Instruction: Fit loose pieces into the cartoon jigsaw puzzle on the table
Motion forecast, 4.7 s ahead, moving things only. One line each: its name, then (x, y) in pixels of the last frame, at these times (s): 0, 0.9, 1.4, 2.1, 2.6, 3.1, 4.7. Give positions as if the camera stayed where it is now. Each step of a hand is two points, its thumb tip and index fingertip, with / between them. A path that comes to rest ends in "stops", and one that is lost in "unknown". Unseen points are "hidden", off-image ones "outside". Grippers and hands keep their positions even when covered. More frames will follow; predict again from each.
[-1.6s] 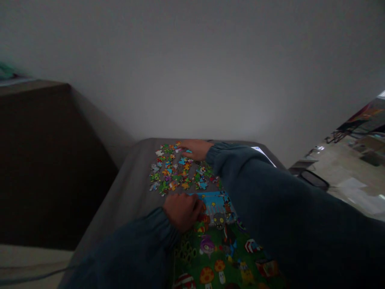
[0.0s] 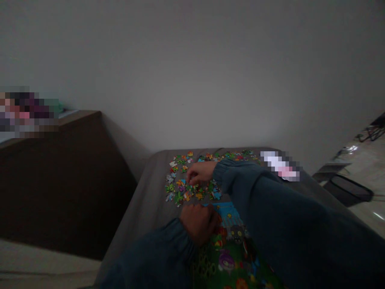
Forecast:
orange and white jigsaw piece: (187, 196) (188, 195) (185, 199) (207, 213) stops
left hand: (215, 213)/(210, 218) (221, 220)/(217, 227) (221, 220)/(218, 228) (247, 263)/(241, 259) (240, 249)/(231, 248) stops
right hand: (190, 185)/(188, 185) (193, 197)/(188, 191) (188, 203)/(185, 196) (212, 225)/(210, 211) (206, 193)/(205, 182) (188, 204)/(182, 192) (178, 185)/(170, 182)

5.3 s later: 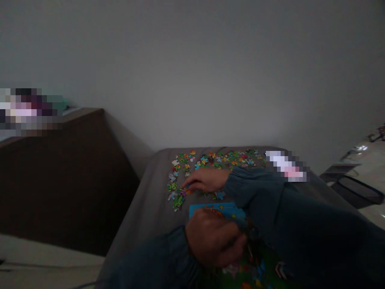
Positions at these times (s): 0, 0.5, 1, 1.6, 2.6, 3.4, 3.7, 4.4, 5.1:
orange and blue jigsaw piece: (188, 191) (198, 201) (209, 212) stops
light blue jigsaw piece: (197, 166) (197, 166) (197, 166) (197, 166) (197, 166) (197, 166) (197, 166) (197, 163) (208, 180)
left hand: (238, 236)/(230, 241) (197, 185)/(195, 196) (203, 201)/(196, 203) (201, 221)/(196, 207) (201, 212)/(197, 204) (201, 211)/(197, 204) (200, 210)/(196, 203) (199, 165)/(195, 160) (212, 181)/(208, 182)

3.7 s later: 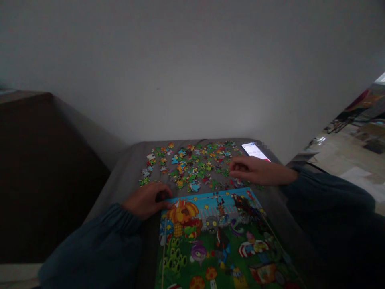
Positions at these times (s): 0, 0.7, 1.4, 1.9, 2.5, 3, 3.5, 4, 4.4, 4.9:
light blue jigsaw piece: (175, 160) (174, 159) (184, 175) (202, 193) (206, 195) stops
left hand: (173, 206)/(170, 199) (174, 161)/(172, 155) (184, 177)/(181, 178) (196, 194)/(202, 193) (204, 208)/(207, 198) (192, 201)/(198, 193) (189, 202)/(193, 196) (189, 203)/(195, 195) (189, 203)/(195, 195) (183, 192)/(183, 187)
right hand: (228, 175)/(233, 177) (237, 187)/(245, 191) outside/(234, 268) outside/(228, 262) (221, 250)/(219, 236) (224, 240)/(213, 213) (220, 235)/(209, 211) (218, 234)/(209, 209) stops

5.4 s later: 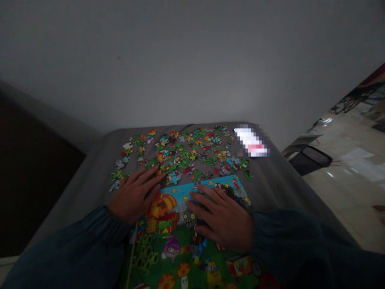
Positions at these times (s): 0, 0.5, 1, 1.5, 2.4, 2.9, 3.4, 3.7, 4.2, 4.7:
yellow-orange jigsaw piece: (159, 173) (153, 170) (152, 192) (146, 182) hidden hidden hidden hidden hidden hidden
left hand: (159, 185)/(165, 175) (150, 180)/(154, 171) (150, 195)/(155, 189) (141, 184)/(146, 182) (163, 199)/(169, 193) (164, 200)/(171, 195) (165, 197)/(171, 197) (162, 195)/(170, 198) stops
right hand: (193, 231)/(187, 206) (194, 231)/(186, 205) (194, 229)/(186, 203) (195, 228)/(187, 203) (194, 227)/(186, 199) (194, 222)/(186, 196) (216, 154)/(210, 146) (216, 132)/(214, 129) (212, 131)/(208, 126) (211, 133)/(210, 129)

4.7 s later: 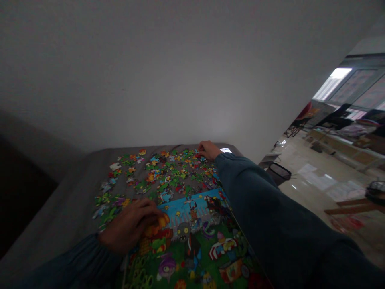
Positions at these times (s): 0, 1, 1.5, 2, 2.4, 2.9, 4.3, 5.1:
gray patterned jigsaw piece: hidden hidden (170, 161) (176, 169) (193, 220) (194, 231) (185, 234) hidden
left hand: (155, 214)/(163, 218) (156, 219)/(165, 219) (158, 219)/(166, 219) (156, 218)/(166, 219) (155, 215)/(165, 217) (154, 218)/(165, 217) (155, 218)/(167, 217) (148, 220)/(165, 218)
right hand: (199, 153)/(198, 149) (181, 156)/(180, 157) (173, 163)/(169, 161) (176, 172)/(174, 174) (196, 230)/(188, 222) (197, 234)/(187, 230) (193, 251)/(182, 241) (190, 257)/(178, 234)

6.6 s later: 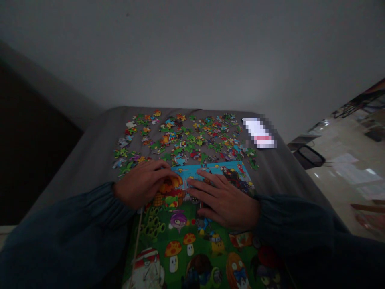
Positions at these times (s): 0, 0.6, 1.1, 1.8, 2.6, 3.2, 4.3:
red and green jigsaw piece: hidden hidden hidden hidden hidden (130, 152) (163, 187)
left hand: (161, 177)/(177, 178) (164, 176)/(177, 178) (165, 176)/(177, 178) (165, 177)/(177, 178) (165, 177)/(177, 178) (129, 155)/(130, 147) (159, 192)/(162, 182)
right hand: (197, 213)/(187, 192) (197, 213)/(187, 192) (197, 213)/(187, 192) (197, 210)/(186, 191) (198, 210)/(187, 192) (201, 209)/(187, 194) (203, 206)/(190, 196)

